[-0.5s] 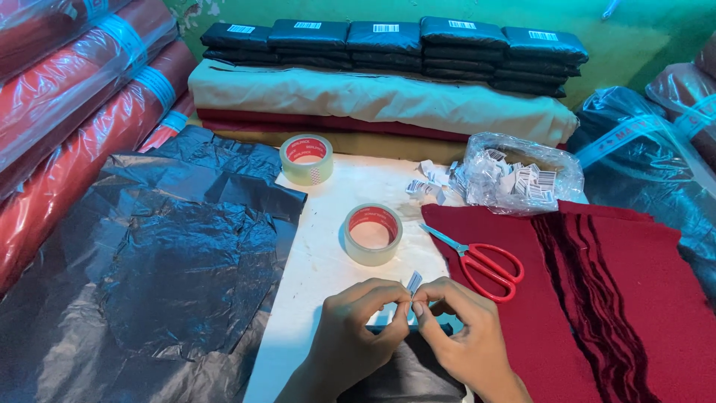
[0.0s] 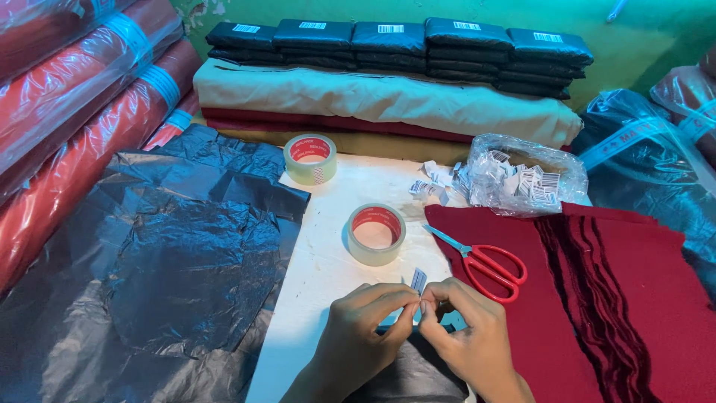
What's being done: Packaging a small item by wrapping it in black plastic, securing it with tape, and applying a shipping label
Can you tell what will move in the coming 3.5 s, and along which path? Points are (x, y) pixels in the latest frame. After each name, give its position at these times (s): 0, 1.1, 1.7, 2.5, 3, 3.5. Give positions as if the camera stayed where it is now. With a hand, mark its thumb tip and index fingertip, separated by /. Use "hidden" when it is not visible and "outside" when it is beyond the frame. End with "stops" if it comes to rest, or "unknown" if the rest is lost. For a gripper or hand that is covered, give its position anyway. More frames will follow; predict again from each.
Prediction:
left hand: (412, 307)/(417, 300) (413, 309)/(416, 306) (412, 309)/(412, 306) (413, 311)/(416, 304) (413, 308)/(416, 305) (393, 287)/(396, 282)
right hand: (428, 303)/(427, 305) (423, 312)/(426, 317) (421, 311)/(424, 316) (424, 310)/(425, 315) (424, 308)/(427, 318) (446, 287)/(446, 264)

